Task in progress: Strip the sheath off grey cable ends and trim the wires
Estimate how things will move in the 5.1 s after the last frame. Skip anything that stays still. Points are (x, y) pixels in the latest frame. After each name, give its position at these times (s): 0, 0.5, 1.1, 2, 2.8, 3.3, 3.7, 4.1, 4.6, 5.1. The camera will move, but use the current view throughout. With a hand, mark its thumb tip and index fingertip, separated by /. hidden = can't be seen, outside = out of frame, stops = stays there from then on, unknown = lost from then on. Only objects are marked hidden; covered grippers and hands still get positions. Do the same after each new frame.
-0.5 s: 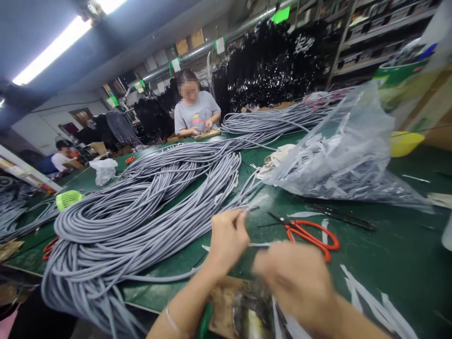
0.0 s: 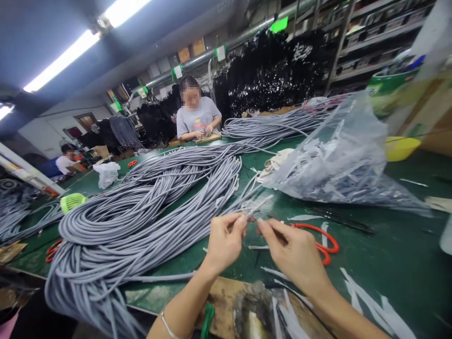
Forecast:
grey cable with stripped end: (249, 215) (259, 222) (256, 224) (246, 213) (253, 226) (217, 206) (246, 214) (249, 218) (252, 222) (259, 230)
left hand: (250, 214)/(255, 232) (255, 225)/(266, 236) (258, 222)/(262, 230) (246, 216)/(249, 226) (258, 219)/(254, 233) (232, 200)/(227, 216) (254, 219)/(251, 217) (254, 220)/(258, 227) (254, 226)/(259, 225) (253, 235)/(262, 232)
right hand: (259, 219)/(260, 239) (263, 222)/(262, 243) (261, 231)/(257, 242) (261, 217)/(269, 228) (252, 234)/(255, 241) (235, 264)/(242, 281) (254, 220)/(255, 225) (271, 219)/(271, 219) (269, 225)/(266, 230) (263, 235)/(262, 239)

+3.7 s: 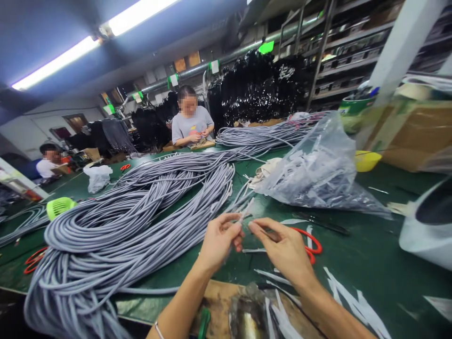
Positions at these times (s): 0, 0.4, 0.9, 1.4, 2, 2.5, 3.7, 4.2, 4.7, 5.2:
grey cable with stripped end: (242, 218) (244, 221) (246, 225) (253, 232) (247, 224) (248, 226) (255, 232) (235, 215) (254, 233) (248, 229)
thin dark metal pick: hidden hidden hidden hidden (281, 246) hidden hidden (281, 236) (280, 227) hidden
left hand: (249, 222)/(246, 221) (249, 223)/(252, 230) (249, 229)/(253, 228) (248, 238)/(255, 235) (245, 224)/(252, 233) (248, 227)/(253, 236) (250, 232)/(261, 237) (236, 213)/(237, 212) (256, 235)/(254, 243) (242, 230)/(248, 231)
right hand: (249, 223)/(249, 228) (265, 222)/(264, 222) (262, 228)/(260, 232) (257, 237)/(256, 241) (266, 228)/(260, 229) (262, 230)/(261, 233) (259, 235)/(254, 240) (257, 230)/(259, 231) (262, 218)/(260, 230) (264, 233)/(259, 238)

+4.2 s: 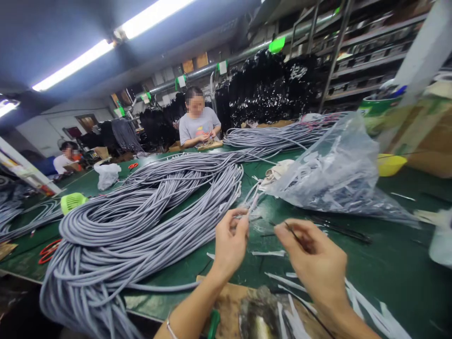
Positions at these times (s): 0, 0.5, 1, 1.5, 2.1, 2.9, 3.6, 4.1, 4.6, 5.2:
grey cable with stripped end: (246, 215) (267, 234) (260, 229) (265, 233) (262, 230) (261, 231) (270, 235) (261, 226) (270, 238) (256, 220)
thin dark metal pick: (297, 238) (294, 229) hidden hidden hidden hidden (301, 252) (313, 255) hidden hidden
left hand: (247, 213)/(247, 213) (271, 236)/(266, 244) (254, 231)/(260, 232) (257, 234)/(266, 236) (253, 232)/(261, 233) (254, 232)/(262, 234) (261, 239)/(270, 243) (257, 228)/(264, 237) (276, 235)/(270, 256) (261, 220)/(253, 220)
right hand: (270, 231)/(272, 232) (275, 219)/(272, 231) (279, 234)/(272, 239) (277, 236)/(272, 243) (279, 261)/(271, 263) (284, 239)/(278, 238) (279, 234)/(274, 245) (281, 240)/(291, 243) (275, 236)/(275, 218) (290, 232)/(302, 225)

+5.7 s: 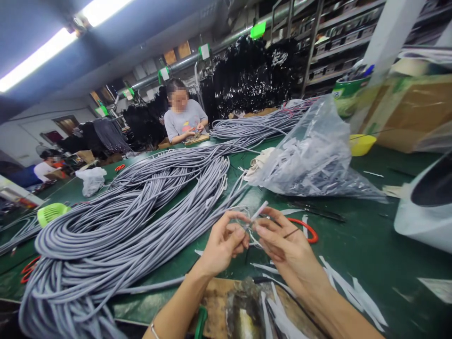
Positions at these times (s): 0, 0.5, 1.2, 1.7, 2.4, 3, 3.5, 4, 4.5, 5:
grey cable with stripped end: (251, 221) (241, 221) (244, 225) (249, 228) (241, 232) (247, 229) (241, 223) (244, 229) stops
thin dark metal pick: (291, 233) (289, 233) (286, 233) (299, 246) (325, 272) (277, 258) hidden hidden hidden hidden
left hand: (250, 229)/(246, 223) (245, 222)/(238, 220) (250, 230)/(234, 233) (257, 233)/(244, 227) (245, 219)/(239, 228) (222, 206)/(220, 211) (241, 225)/(245, 218) (244, 227)/(250, 224) stops
right hand: (257, 226)/(259, 210) (247, 224)/(253, 214) (251, 222)/(248, 222) (253, 222)/(249, 224) (279, 222)/(273, 221) (253, 228)/(249, 234) (276, 211)/(289, 204) (261, 223)/(260, 227) stops

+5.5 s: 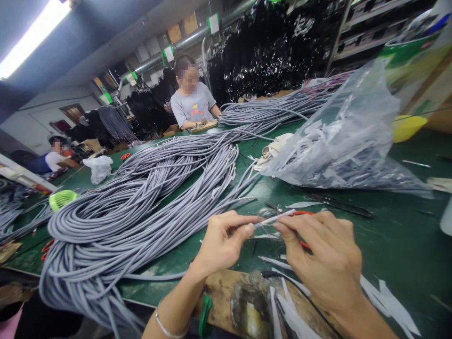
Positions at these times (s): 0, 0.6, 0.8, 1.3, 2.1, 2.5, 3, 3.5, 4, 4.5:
grey cable with stripped end: (257, 225) (263, 225) (263, 224) (241, 215) (258, 225) (233, 211) (252, 218) (242, 217) (251, 222) (255, 223)
thin dark metal pick: hidden hidden hidden hidden hidden hidden (270, 257) (291, 264) hidden hidden
left hand: (256, 223)/(264, 221) (262, 227)/(267, 221) (262, 227)/(268, 220) (249, 215)/(254, 213) (250, 207)/(248, 216) (227, 198)/(223, 201) (252, 209)/(258, 224) (228, 191)/(235, 210) (249, 223)/(253, 221) (253, 221)/(259, 228)
right hand: (276, 219)/(276, 226) (267, 218)/(267, 235) (277, 216)/(272, 230) (327, 219)/(320, 236) (262, 221)/(263, 231) (266, 215)/(268, 226) (257, 225)/(246, 221) (264, 228)/(258, 237) (294, 220)/(292, 221) (278, 226)/(277, 232)

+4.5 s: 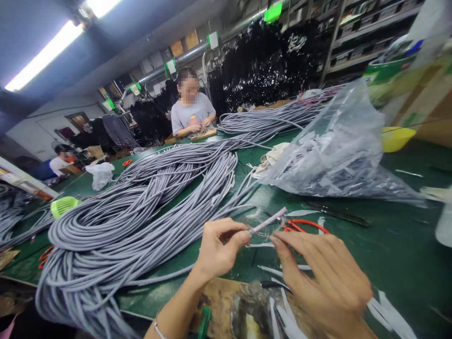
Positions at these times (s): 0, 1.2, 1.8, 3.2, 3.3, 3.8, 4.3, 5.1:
grey cable with stripped end: (253, 231) (257, 235) (255, 236) (259, 235) (260, 238) (221, 218) (255, 232) (250, 219)
thin dark metal pick: hidden hidden hidden (284, 262) (287, 263) (289, 294) (282, 253) hidden
left hand: (251, 229)/(257, 237) (252, 237)/(261, 235) (258, 233)/(264, 240) (259, 224)/(255, 229) (257, 222)/(253, 231) (223, 203)/(224, 218) (248, 215)/(250, 229) (256, 219)/(264, 223)
right hand: (275, 235)/(274, 240) (276, 232)/(276, 241) (266, 235)/(266, 242) (263, 233)/(260, 235) (262, 234)/(263, 243) (249, 260)/(258, 279) (256, 229)/(255, 238) (258, 233)/(256, 241)

